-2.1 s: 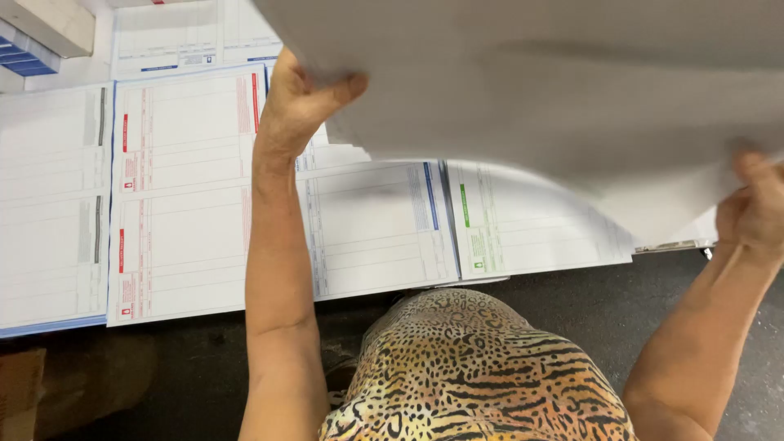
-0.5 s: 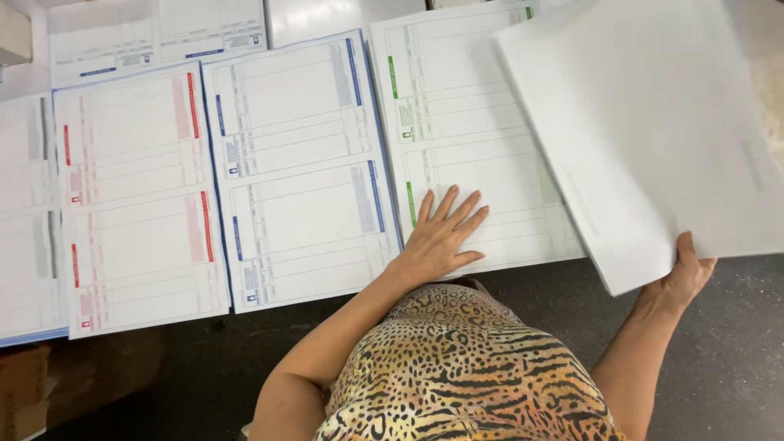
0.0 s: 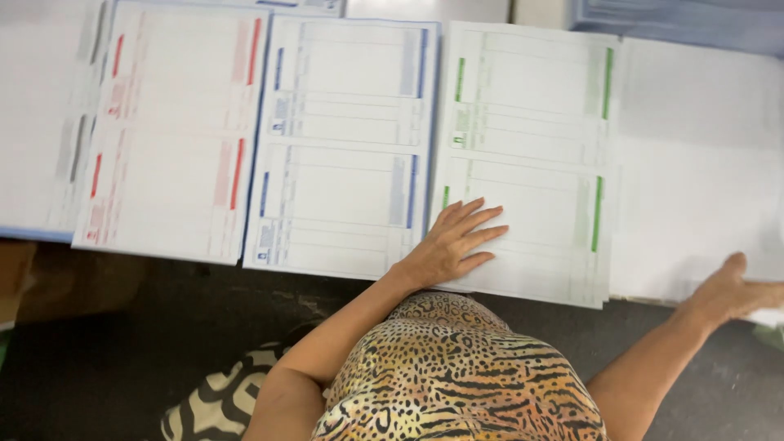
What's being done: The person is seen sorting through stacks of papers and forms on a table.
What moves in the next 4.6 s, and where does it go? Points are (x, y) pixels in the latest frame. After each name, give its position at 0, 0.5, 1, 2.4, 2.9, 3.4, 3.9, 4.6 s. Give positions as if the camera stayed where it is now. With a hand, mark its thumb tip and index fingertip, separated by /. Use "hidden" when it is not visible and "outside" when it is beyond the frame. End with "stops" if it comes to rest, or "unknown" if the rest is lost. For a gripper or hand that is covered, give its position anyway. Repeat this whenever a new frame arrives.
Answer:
left hand: (490, 261)/(505, 228) (367, 223)/(379, 212) (232, 220)/(241, 210) outside outside outside outside outside
right hand: (731, 265)/outside (422, 193)/(416, 171) (301, 192)/(299, 174) outside outside (33, 265)/(28, 236) (68, 249)/(82, 244) (67, 246)/(62, 234)

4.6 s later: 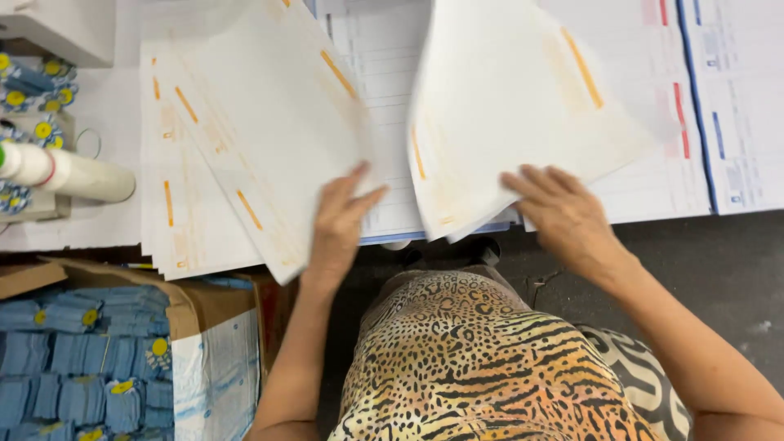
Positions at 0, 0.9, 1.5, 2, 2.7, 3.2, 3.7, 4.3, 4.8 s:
set of forms with orange-marked top sheet: (514, 116) (675, 90) (726, 88) outside outside outside outside outside outside
set of forms with orange-marked top sheet: (270, 129) (402, 123) (412, 122) (538, 65) (590, 92) (621, 70) (756, 81) (773, 76) outside
left hand: (357, 202)/(369, 183) (423, 209)/(403, 223) (414, 208)/(383, 189) (589, 186)/(619, 166) (586, 195)/(573, 200) (634, 168)/(601, 129) outside outside/(764, 178) outside
right hand: (539, 207)/(519, 196) (621, 211)/(620, 207) (656, 179)/(664, 129) outside outside outside outside outside outside

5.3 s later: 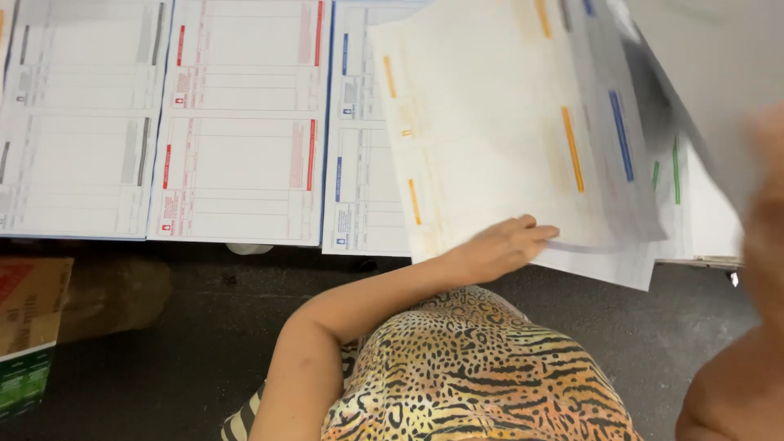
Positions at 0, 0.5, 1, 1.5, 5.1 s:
set of forms with orange-marked top sheet: (717, 86) (602, 137) (613, 108) (606, 63) (742, 164)
set of forms with orange-marked top sheet: (496, 129) (486, 117) (495, 71) hidden hidden
green-marked form sheet: (606, 251) (568, 247) (545, 224) (545, 224) hidden
left hand: (531, 248)/(539, 241) (536, 240)/(532, 234) (558, 155)/(568, 145) (446, 9)/outside (542, 253)/(558, 226)
right hand: (725, 191)/(714, 153) (576, 206)/(549, 190) (593, 161)/(591, 149) (761, 157)/(775, 140) unknown

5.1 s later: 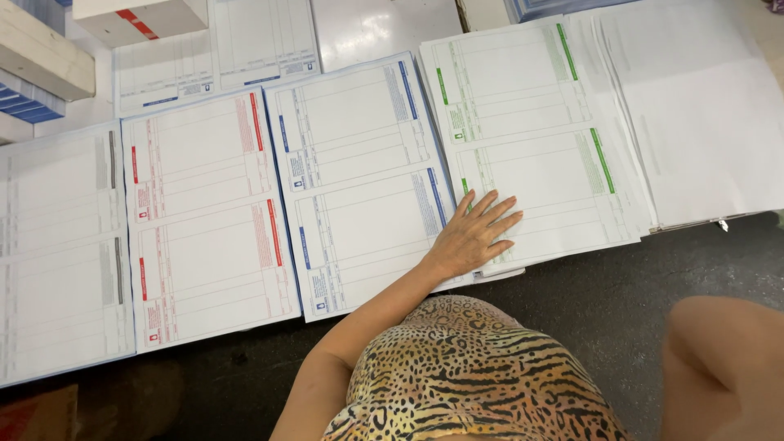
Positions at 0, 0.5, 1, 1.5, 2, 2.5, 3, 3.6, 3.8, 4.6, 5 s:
set of forms with orange-marked top sheet: outside outside outside outside outside outside (30, 275) (48, 253) (53, 249) (164, 229) (170, 232)
left hand: (512, 248)/(519, 218) (512, 246)/(518, 212) (386, 223)/(394, 207) (27, 377)/(11, 347) outside (90, 360)/(95, 354) (5, 394)/outside outside outside outside (7, 376)/(2, 353)

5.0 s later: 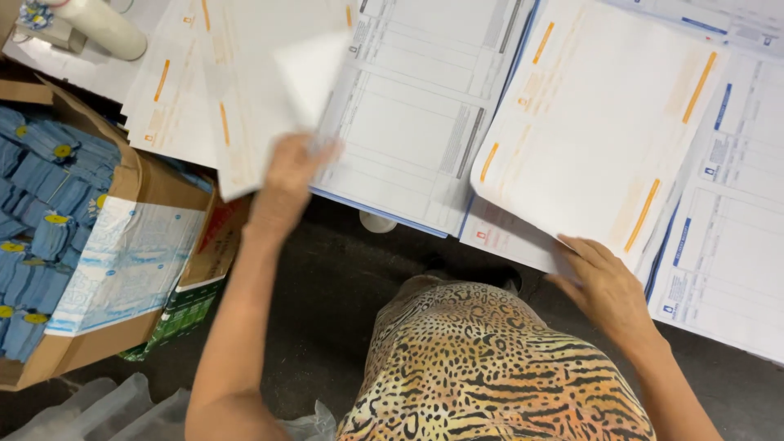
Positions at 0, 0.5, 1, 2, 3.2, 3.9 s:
set of forms with orange-marked top sheet: (594, 135) (590, 134) (574, 144) (765, 202) outside outside
set of forms with orange-marked top sheet: (276, 86) (381, 96) (414, 97) outside outside outside
left hand: (310, 157)/(327, 134) (376, 232)/(383, 212) (360, 192)/(350, 187) (540, 244)/(533, 238) (700, 337)/(713, 314) (695, 286)/(671, 280)
right hand: (560, 275)/(565, 258) (540, 287)/(550, 252) (567, 254)/(573, 245) (685, 335)/(709, 333) outside outside

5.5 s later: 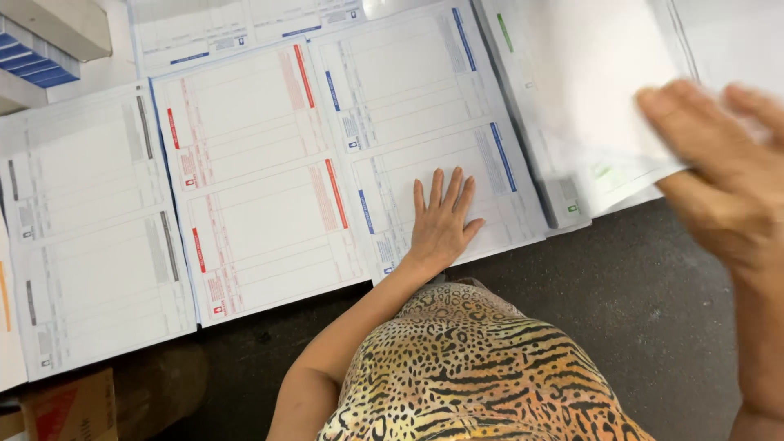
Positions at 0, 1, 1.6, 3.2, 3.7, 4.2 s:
set of forms with orange-marked top sheet: (612, 92) (613, 90) (664, 66) hidden (618, 147) (634, 178)
orange-marked form sheet: (10, 312) (10, 312) (10, 312) outside outside outside
left hand: (483, 224)/(470, 180) (484, 220)/(472, 177) (475, 213)/(460, 170) outside outside/(10, 385) (35, 357)/(50, 337)
right hand: (716, 135)/(689, 129) (642, 200)/(641, 199) (688, 146)/(684, 116) unknown

